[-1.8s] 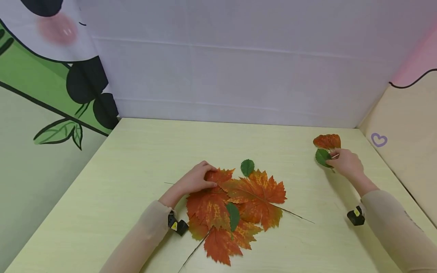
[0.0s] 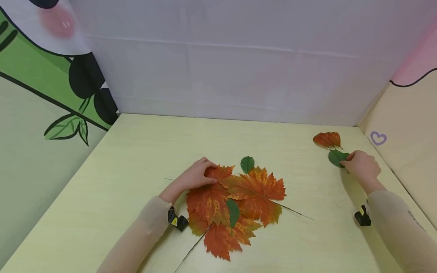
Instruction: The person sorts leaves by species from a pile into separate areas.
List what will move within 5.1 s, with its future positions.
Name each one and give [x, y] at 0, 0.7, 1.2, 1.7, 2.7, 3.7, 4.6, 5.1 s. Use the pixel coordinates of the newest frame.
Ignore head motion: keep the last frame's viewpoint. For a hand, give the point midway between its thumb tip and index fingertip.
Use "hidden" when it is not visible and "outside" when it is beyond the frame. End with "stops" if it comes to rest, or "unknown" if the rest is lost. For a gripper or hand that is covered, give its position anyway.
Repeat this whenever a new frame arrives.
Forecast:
small round green leaf: [247, 164] [247, 164] [247, 164] [247, 165] [254, 162] [251, 158] [279, 152] [298, 154]
right hand: [337, 163] [301, 158] [265, 158] [248, 162] [249, 160] [248, 149] [277, 148] [296, 151]

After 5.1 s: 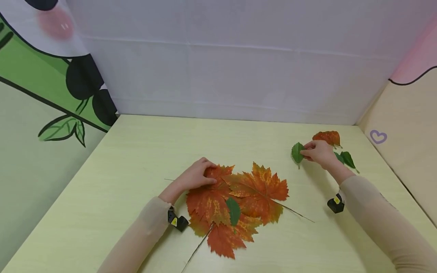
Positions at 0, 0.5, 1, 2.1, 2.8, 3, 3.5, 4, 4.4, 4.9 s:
small round green leaf: [298, 152] [314, 156] [321, 158] hidden [326, 159] stops
small dark green leaf: [234, 210] [234, 210] [234, 210] [234, 210] [234, 210] [234, 210] [233, 211] [234, 214] [235, 209] [245, 194]
right hand: [295, 150] [311, 153] [318, 154] [300, 153] [260, 176] [247, 186] [223, 209] [222, 214] [227, 208] [241, 192]

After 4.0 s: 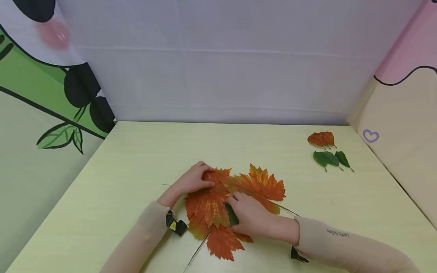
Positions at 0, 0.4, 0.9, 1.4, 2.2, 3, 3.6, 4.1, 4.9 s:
small dark green leaf: [232, 215] [232, 210] [243, 195] [270, 173] [301, 156] [311, 158] [311, 158] [307, 156] [312, 151]
large orange maple leaf: [210, 196] [210, 196] [210, 195] [210, 193] [209, 189] [204, 182] [194, 166] [184, 153] [174, 140]
left hand: [209, 177] [209, 177] [209, 176] [207, 173] [200, 174] [192, 173] [180, 158] [168, 145] [155, 135]
right hand: [220, 215] [225, 209] [239, 193] [267, 172] [300, 157] [309, 158] [309, 159] [300, 159] [273, 162]

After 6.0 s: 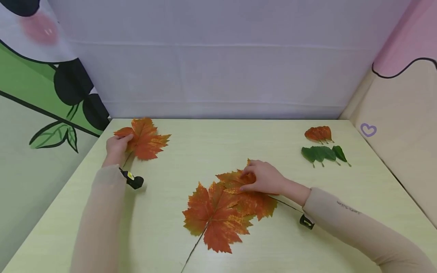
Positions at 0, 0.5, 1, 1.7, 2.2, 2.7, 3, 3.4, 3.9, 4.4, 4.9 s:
large orange maple leaf: [217, 216] [217, 216] [217, 216] [217, 216] [217, 216] [217, 216] [217, 216] [218, 216] [219, 218] [216, 210] [212, 201]
large orange maple leaf: [252, 192] [252, 192] [253, 192] [256, 191] [260, 189] [263, 188] [262, 187] [263, 186] [263, 184] [265, 182] [265, 180]
left hand: [126, 133] [120, 138] [114, 137] [124, 135] [152, 145] [179, 166] [195, 180] [205, 189] [209, 191] [206, 182] [201, 176]
right hand: [234, 184] [233, 183] [233, 182] [238, 178] [245, 173] [249, 175] [249, 173] [248, 172] [248, 167] [252, 165] [252, 163]

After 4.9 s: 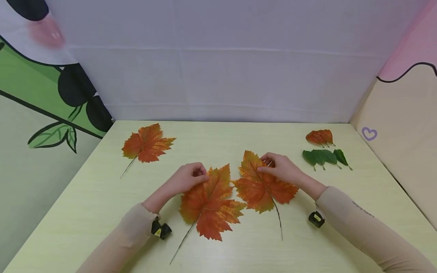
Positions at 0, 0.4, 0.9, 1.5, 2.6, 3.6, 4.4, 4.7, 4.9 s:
large orange maple leaf: [211, 202] [207, 192] [201, 179] [197, 162] [194, 143] [197, 145] stops
large orange maple leaf: [265, 183] [265, 182] [266, 181] [264, 187] [260, 190] [261, 190] [257, 173] [253, 163] [250, 156]
left hand: [202, 178] [198, 168] [190, 158] [184, 144] [178, 127] [180, 133] stops
right hand: [252, 166] [255, 167] [258, 166] [256, 170] [255, 172] [257, 174] [249, 158] [245, 149] [244, 144]

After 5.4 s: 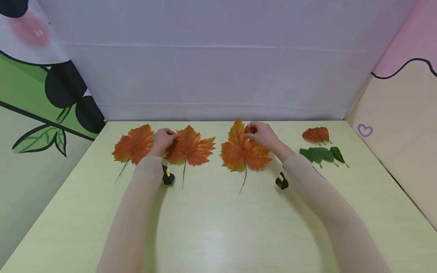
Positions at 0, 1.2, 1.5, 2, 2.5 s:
left hand: [172, 136] [173, 136] [172, 134] [181, 133] [193, 136]
right hand: [239, 134] [243, 134] [250, 129] [256, 135] [259, 138]

